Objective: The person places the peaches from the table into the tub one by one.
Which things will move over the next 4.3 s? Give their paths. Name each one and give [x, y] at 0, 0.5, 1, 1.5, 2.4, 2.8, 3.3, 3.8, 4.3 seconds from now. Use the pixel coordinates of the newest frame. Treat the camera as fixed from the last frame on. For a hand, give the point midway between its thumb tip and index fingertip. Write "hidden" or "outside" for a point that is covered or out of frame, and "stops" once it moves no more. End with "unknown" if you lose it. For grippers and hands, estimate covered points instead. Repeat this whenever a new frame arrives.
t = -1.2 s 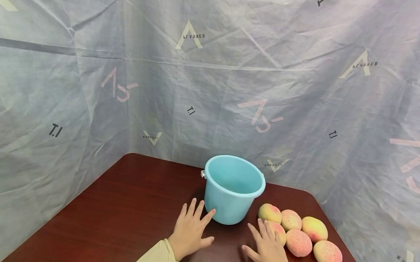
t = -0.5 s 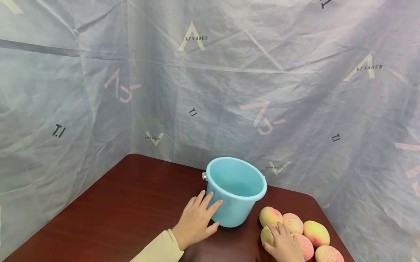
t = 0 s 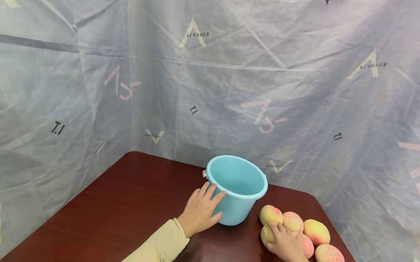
light blue plastic tub: [235, 190] [235, 190] [235, 190] [233, 198] [224, 206] stops
yellow peach with pink blush: [272, 236] [272, 237] [272, 243] stops
left hand: [224, 203] [227, 199] [232, 200] [224, 204] [219, 216] stops
right hand: [268, 237] [269, 235] [270, 241] [267, 241] [266, 242] [268, 241] [265, 245] [268, 246] [272, 242]

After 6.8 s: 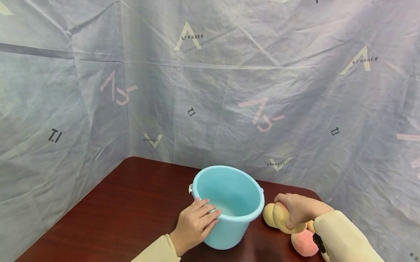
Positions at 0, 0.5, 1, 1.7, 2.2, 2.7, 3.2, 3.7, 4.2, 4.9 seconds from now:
yellow peach with pink blush: [288, 217] [285, 212] [287, 201] [283, 194] [275, 191] [259, 188] [249, 187] [241, 185] [237, 184] [234, 189]
right hand: [285, 216] [281, 211] [282, 200] [279, 194] [270, 191] [255, 186] [245, 184] [238, 182] [234, 182] [230, 188]

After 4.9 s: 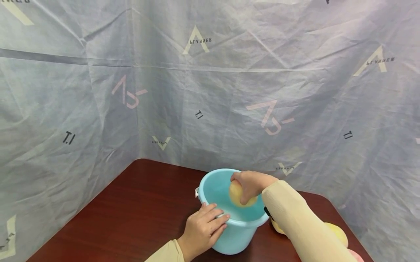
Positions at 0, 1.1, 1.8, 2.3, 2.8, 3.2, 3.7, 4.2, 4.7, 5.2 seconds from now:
yellow peach with pink blush: [242, 193] [223, 213] hidden hidden hidden hidden hidden hidden hidden hidden
right hand: [238, 192] [231, 192] [239, 193] [254, 194] [270, 202] [275, 204] [276, 207] [271, 218] [282, 228] [298, 242]

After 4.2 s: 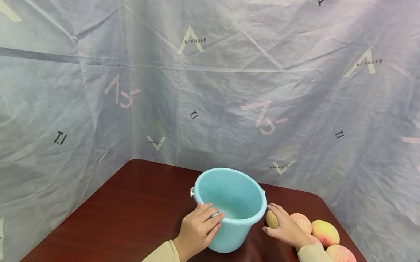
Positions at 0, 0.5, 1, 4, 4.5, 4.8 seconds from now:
pink speckled peach: [310, 247] [310, 247] [310, 247] [299, 238] [300, 230] [300, 224]
right hand: [264, 217] [275, 226] [291, 240] [294, 236] unknown

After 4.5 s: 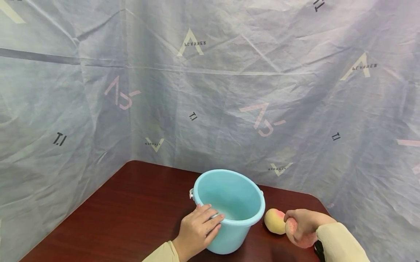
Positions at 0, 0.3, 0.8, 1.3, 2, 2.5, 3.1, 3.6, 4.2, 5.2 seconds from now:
pink speckled peach: [299, 230] [299, 225] [300, 215] [295, 206] [280, 197] [269, 190] [257, 188] [249, 187] [238, 190] [236, 190]

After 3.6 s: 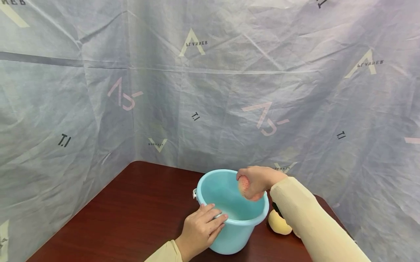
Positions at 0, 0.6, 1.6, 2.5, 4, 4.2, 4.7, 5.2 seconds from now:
pink speckled peach: [251, 187] [240, 190] [238, 190] [219, 214] stops
right hand: [244, 189] [234, 193] [231, 193] [238, 194] [267, 201] [272, 203] [279, 207] [277, 212]

